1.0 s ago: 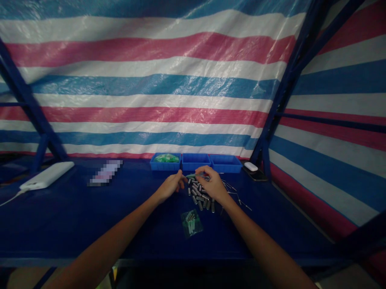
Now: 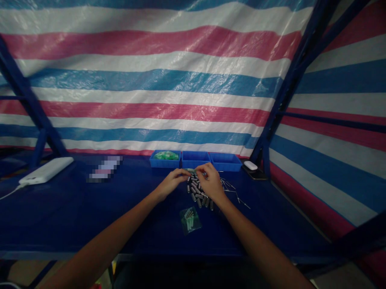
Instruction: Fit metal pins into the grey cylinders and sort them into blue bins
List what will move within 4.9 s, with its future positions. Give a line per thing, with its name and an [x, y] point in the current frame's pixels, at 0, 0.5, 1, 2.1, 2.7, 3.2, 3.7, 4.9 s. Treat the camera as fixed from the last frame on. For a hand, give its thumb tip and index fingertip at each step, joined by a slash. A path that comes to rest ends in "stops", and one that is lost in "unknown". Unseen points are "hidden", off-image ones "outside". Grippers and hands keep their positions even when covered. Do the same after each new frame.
small clear bag of green parts: [191, 171] [189, 170] [192, 178] [192, 168] [167, 153] [168, 155] hidden hidden
small clear bag of green parts: [190, 219] [190, 219] [190, 219] [190, 219] [190, 219] [190, 219] [187, 202] [196, 170]
left hand: [186, 175]/[190, 175] [189, 174]/[187, 176] [187, 180]/[191, 174] [188, 177]/[191, 175] [165, 152]/[164, 153] [169, 158]/[163, 152] [184, 168]/[183, 162] [195, 177]/[200, 172]
right hand: [198, 172]/[195, 172] [199, 174]/[194, 176] [196, 172]/[193, 175] [196, 172]/[192, 174] [195, 176]/[189, 171] [185, 212]/[177, 195] [184, 208]/[182, 195] [204, 162]/[194, 177]

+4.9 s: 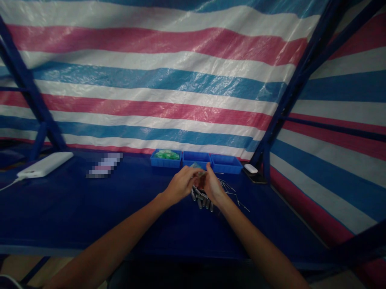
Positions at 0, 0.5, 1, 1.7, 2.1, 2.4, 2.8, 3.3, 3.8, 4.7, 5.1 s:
small clear bag of green parts: [197, 170] [191, 173] [199, 174] [190, 170] [200, 169] [195, 168] [193, 168] [200, 168] [180, 162] hidden hidden
left hand: [196, 177]/[202, 173] [187, 162]/[192, 174] [192, 176]/[197, 173] [186, 162]/[186, 175] [193, 173]/[196, 170] [190, 167]/[196, 176] [188, 168]/[188, 172] [194, 174]/[196, 176] [178, 156]/[177, 162] unknown
right hand: [206, 163]/[195, 177] [196, 176]/[191, 170] [205, 164]/[203, 178] [193, 177]/[190, 171] [205, 164]/[198, 177] [198, 171]/[196, 172] [199, 177]/[192, 167] [198, 170]/[195, 173] [198, 176]/[193, 168] [196, 176]/[195, 173] [201, 173]/[200, 171]

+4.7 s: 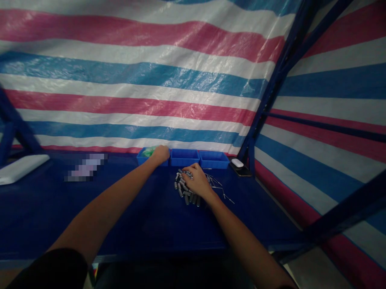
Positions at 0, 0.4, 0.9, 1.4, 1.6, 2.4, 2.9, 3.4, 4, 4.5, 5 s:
grey metal cylinder: hidden hidden [178, 172] [180, 170] [179, 169] [179, 169] [184, 161] hidden hidden hidden hidden
grey metal cylinder: hidden hidden hidden hidden hidden hidden hidden [174, 182] [178, 175] [180, 171] [184, 159]
right hand: [183, 174]/[182, 170] [188, 170]/[187, 168] [182, 175]/[179, 169] [183, 169]/[183, 175] [180, 171]/[181, 175] [182, 170]/[181, 171] [187, 163]/[187, 161] [189, 168]/[190, 166] [180, 179]/[179, 176] [183, 170]/[185, 178] [184, 161]/[185, 160]

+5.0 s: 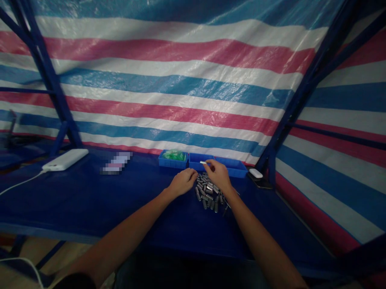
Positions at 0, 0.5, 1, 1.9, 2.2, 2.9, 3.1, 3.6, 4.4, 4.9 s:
left hand: [196, 173]/[197, 176] [193, 180]/[193, 178] [192, 176]/[192, 177] [193, 170]/[194, 178] [193, 167]/[193, 177] [195, 171]/[198, 175] [195, 179]/[201, 176] [198, 185]/[200, 180] [192, 169]/[192, 178] [194, 172]/[195, 174]
right hand: [203, 165]/[204, 164] [211, 169]/[211, 164] [212, 168]/[212, 165] [197, 178]/[194, 173] [197, 175]/[195, 174] [198, 173]/[196, 170] [208, 161]/[207, 157] [215, 166]/[210, 164] [195, 176]/[194, 176] [196, 173]/[196, 173]

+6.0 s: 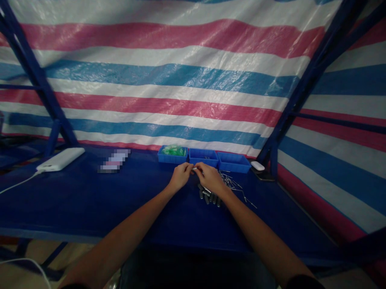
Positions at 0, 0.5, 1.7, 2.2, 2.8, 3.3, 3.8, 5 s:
left hand: [193, 164]/[194, 170] [195, 175]/[198, 172] [196, 169]/[197, 169] [196, 168]/[196, 168] [193, 164]/[194, 168] [198, 180]/[203, 178] [195, 168]/[195, 175] [197, 187]/[200, 185]
right hand: [196, 170]/[194, 169] [206, 160]/[208, 155] [199, 170]/[196, 170] [198, 169]/[196, 169] [197, 170]/[196, 165] [211, 159]/[211, 154] [200, 175]/[198, 170] [211, 158]/[211, 153]

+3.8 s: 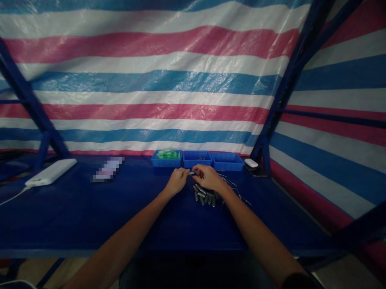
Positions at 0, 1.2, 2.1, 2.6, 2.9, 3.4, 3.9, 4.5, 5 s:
grey metal cylinder: hidden [196, 188] [182, 164] [191, 171] [190, 169] [191, 170] [194, 169] [196, 161] hidden
left hand: [190, 170]/[190, 177] [193, 190]/[195, 187] [179, 166]/[180, 167] [187, 170]/[189, 175] [188, 168]/[190, 174] [188, 168]/[189, 174] [191, 171]/[191, 169] [191, 173]/[194, 177] [193, 186]/[194, 183]
right hand: [194, 176]/[192, 172] [204, 160]/[204, 154] [192, 170]/[193, 168] [194, 176]/[193, 171] [193, 172]/[194, 176] [192, 174]/[191, 167] [194, 169]/[195, 177] [197, 161]/[197, 160] [204, 165]/[204, 164]

